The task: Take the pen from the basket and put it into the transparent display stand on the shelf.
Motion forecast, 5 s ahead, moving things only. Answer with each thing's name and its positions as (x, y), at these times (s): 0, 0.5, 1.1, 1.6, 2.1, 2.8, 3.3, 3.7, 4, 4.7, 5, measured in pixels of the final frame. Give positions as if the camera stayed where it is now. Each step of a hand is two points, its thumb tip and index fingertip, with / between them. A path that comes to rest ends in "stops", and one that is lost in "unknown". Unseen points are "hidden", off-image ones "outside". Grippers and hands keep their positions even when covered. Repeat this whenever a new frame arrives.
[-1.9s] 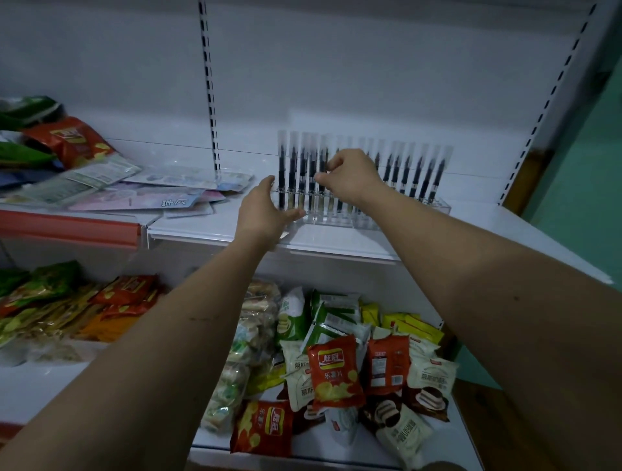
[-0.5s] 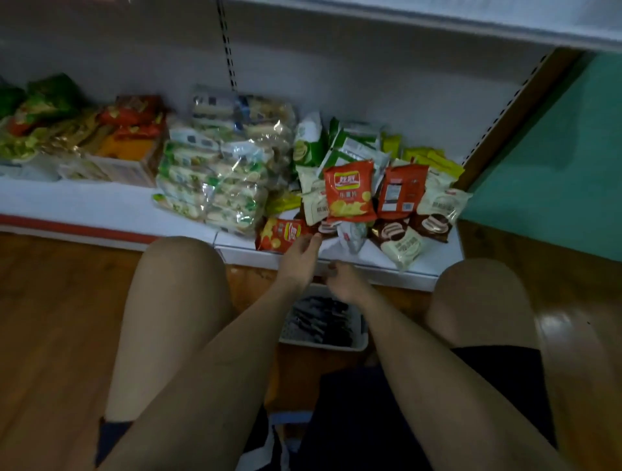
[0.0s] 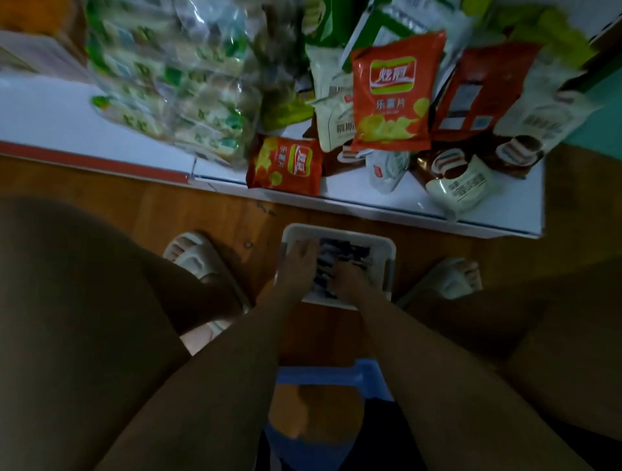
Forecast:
black gel pen with clear cap: hidden hidden (344, 231) (454, 55) hidden hidden hidden hidden hidden hidden hidden
right hand: (333, 277)/(331, 279) (321, 282)/(326, 278) (337, 237)/(332, 239) outside unknown

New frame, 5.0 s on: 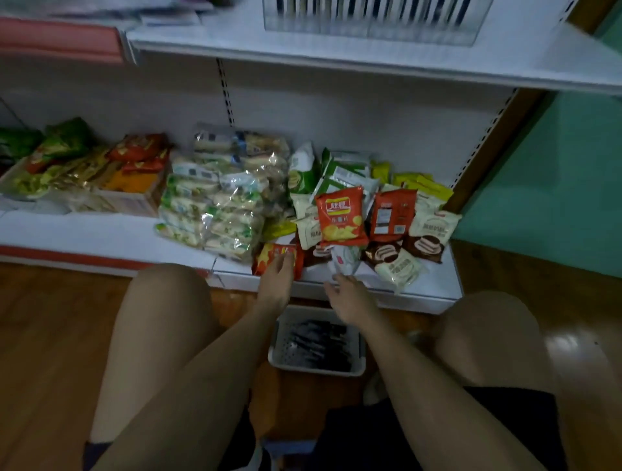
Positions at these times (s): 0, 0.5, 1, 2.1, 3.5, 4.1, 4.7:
black gel pen with clear cap: hidden hidden hidden (327, 281) outside outside outside
left hand: (290, 249)/(293, 250) (295, 303)/(300, 309) (294, 319)/(294, 325) (277, 245)/(282, 247) outside outside outside
right hand: (325, 281)/(332, 279) (322, 345)/(324, 353) (319, 354)/(317, 346) (322, 280)/(320, 295) outside outside outside

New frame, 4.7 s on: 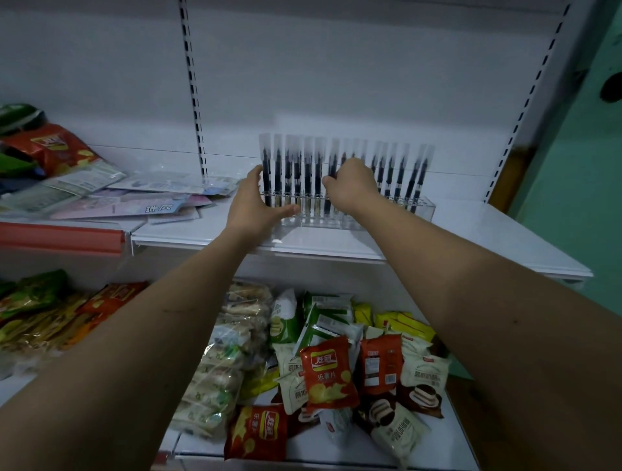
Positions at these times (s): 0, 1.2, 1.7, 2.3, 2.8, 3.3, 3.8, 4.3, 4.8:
black gel pen with clear cap: hidden hidden hidden hidden outside outside (322, 345) (343, 167) (342, 171)
left hand: (300, 205)/(261, 164) (282, 408)/(283, 394) outside outside outside (291, 438)/(288, 427) (302, 307)/(311, 305) (285, 180)/(260, 163) (293, 209)/(261, 177)
right hand: (330, 178)/(341, 188) (297, 439)/(301, 436) outside outside outside (309, 458)/(317, 459) (311, 317)/(320, 320) (335, 145)/(340, 144) (332, 151)/(336, 154)

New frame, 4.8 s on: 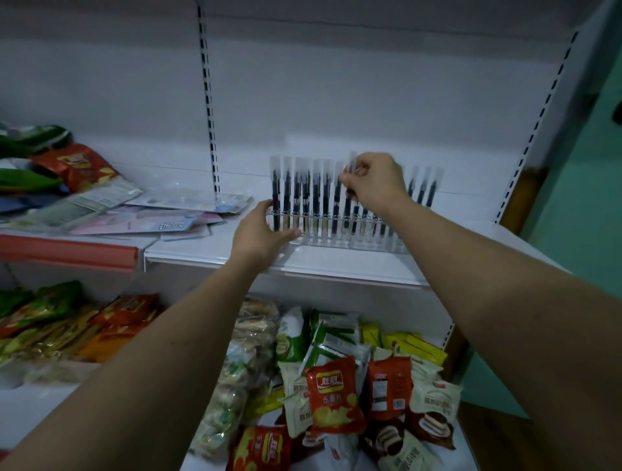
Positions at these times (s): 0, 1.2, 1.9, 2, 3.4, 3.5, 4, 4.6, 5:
black gel pen with clear cap: hidden hidden hidden hidden outside outside (334, 422) (369, 207) (372, 176)
left hand: (301, 229)/(270, 197) (294, 258)/(287, 240) (278, 452)/(285, 446) outside outside outside (306, 377)/(319, 381) (304, 225)/(302, 219) (315, 220)/(271, 194)
right hand: (341, 173)/(344, 176) (322, 285)/(330, 255) outside outside outside outside (329, 375)/(326, 382) (378, 170)/(372, 159) (383, 140)/(376, 130)

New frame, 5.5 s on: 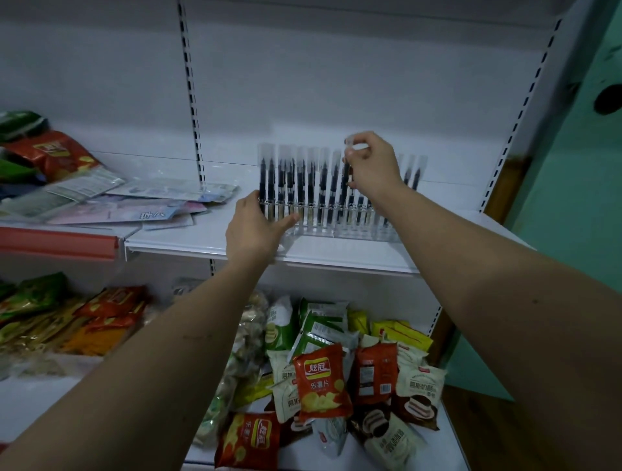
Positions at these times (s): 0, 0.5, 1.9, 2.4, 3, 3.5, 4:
black gel pen with clear cap: (345, 181) (350, 191) hidden hidden hidden hidden (343, 194)
black gel pen with clear cap: hidden hidden hidden hidden outside outside (318, 365)
left hand: (299, 209)/(261, 190) (300, 212)/(255, 189) (278, 458)/(277, 460) outside outside (267, 463)/(266, 449) (294, 347)/(292, 331)
right hand: (352, 148)/(345, 144) (357, 180)/(348, 186) outside outside outside outside (306, 342)/(306, 356)

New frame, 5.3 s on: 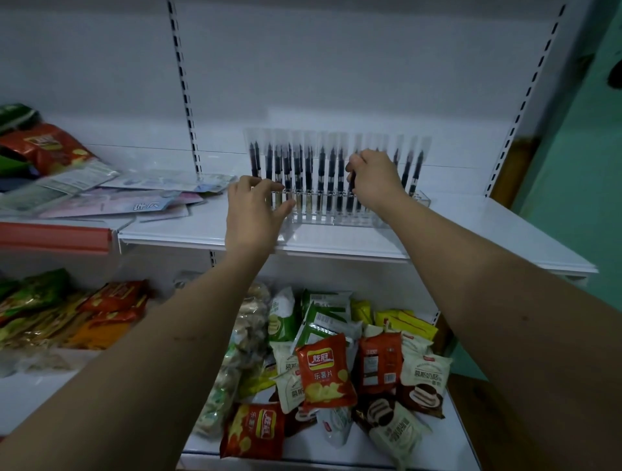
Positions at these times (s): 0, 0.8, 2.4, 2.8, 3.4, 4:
black gel pen with clear cap: hidden hidden hidden hidden outside (320, 408)
left hand: (292, 198)/(280, 188) (270, 206)/(269, 197) outside unknown
right hand: (356, 157)/(347, 173) (345, 197)/(357, 187) outside outside outside (323, 384)/(325, 390)

